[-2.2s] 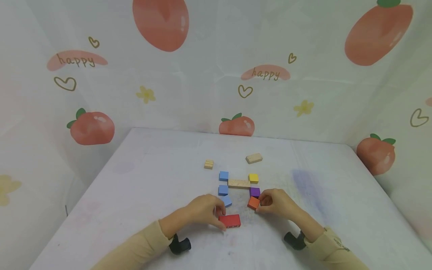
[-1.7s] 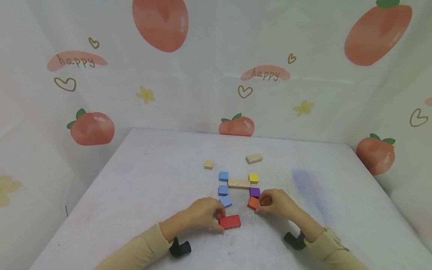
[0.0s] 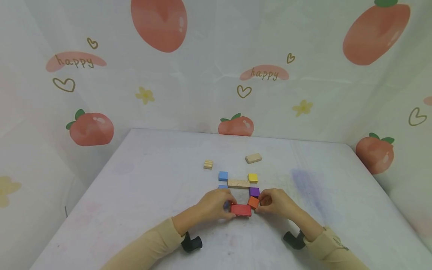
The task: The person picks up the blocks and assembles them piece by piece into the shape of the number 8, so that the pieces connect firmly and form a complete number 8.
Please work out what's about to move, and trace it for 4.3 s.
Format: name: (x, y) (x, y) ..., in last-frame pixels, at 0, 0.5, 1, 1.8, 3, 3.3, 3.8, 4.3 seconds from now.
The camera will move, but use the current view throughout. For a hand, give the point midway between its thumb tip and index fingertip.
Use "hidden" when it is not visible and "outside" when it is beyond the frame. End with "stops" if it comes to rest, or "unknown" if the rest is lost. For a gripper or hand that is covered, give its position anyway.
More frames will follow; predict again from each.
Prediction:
left hand: (234, 213) (234, 212) (234, 212) (233, 212) (225, 206) stops

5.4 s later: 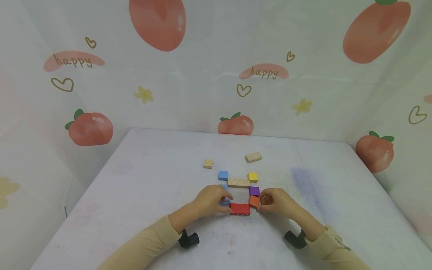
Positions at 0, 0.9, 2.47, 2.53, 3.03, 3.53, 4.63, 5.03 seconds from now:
left hand: (230, 208) (231, 210) (221, 203) (223, 203) (232, 211) (232, 211) (196, 215) (194, 215)
right hand: (258, 208) (258, 208) (259, 206) (259, 207) (259, 207) (259, 207) (260, 206) (261, 192)

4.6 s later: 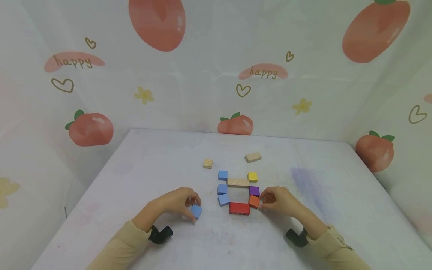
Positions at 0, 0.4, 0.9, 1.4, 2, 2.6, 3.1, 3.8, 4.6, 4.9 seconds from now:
blue square block: (196, 211) (196, 212) (202, 193) (214, 168) (222, 162) (225, 164) stops
left hand: (195, 215) (194, 215) (201, 195) (213, 170) (220, 163) stops
right hand: (259, 206) (261, 192) (255, 178) stops

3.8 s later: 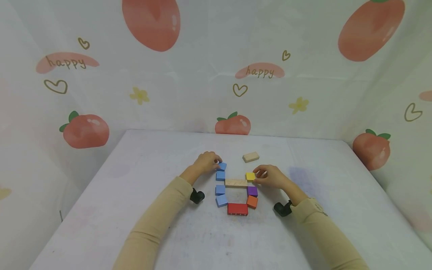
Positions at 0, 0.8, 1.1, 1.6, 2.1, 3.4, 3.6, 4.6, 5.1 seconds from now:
small square wooden block: hidden hidden hidden hidden (205, 164) (220, 161) (229, 161) (246, 165) (248, 166)
left hand: (219, 166) (219, 166) (219, 166) (219, 165) (204, 161) (217, 163) (225, 164) (243, 167) (245, 169)

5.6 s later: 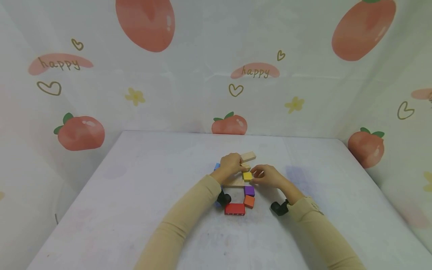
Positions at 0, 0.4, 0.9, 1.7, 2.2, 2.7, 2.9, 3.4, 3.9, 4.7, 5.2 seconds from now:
left hand: (242, 169) (241, 168) (242, 168) (241, 168) (241, 167) (224, 164) (215, 169) (210, 176) stops
right hand: (250, 178) (250, 179) (250, 178) (250, 178) (250, 178) (251, 177) (253, 173) (247, 167) (245, 167) (245, 168) (247, 165)

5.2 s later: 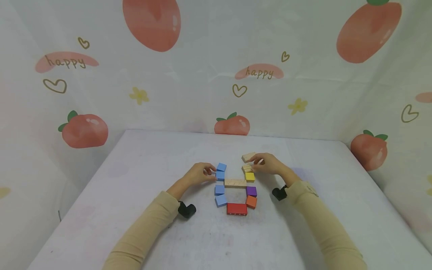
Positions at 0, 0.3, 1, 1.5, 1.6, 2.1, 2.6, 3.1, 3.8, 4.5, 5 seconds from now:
rectangular wooden block: (250, 157) (250, 157) (250, 157) (250, 157) (250, 157) (250, 157) (249, 157) (243, 155) (235, 159) stops
right hand: (250, 166) (254, 160) (254, 156) (253, 157) (253, 157) (252, 157) (252, 157) (246, 157) (237, 161) stops

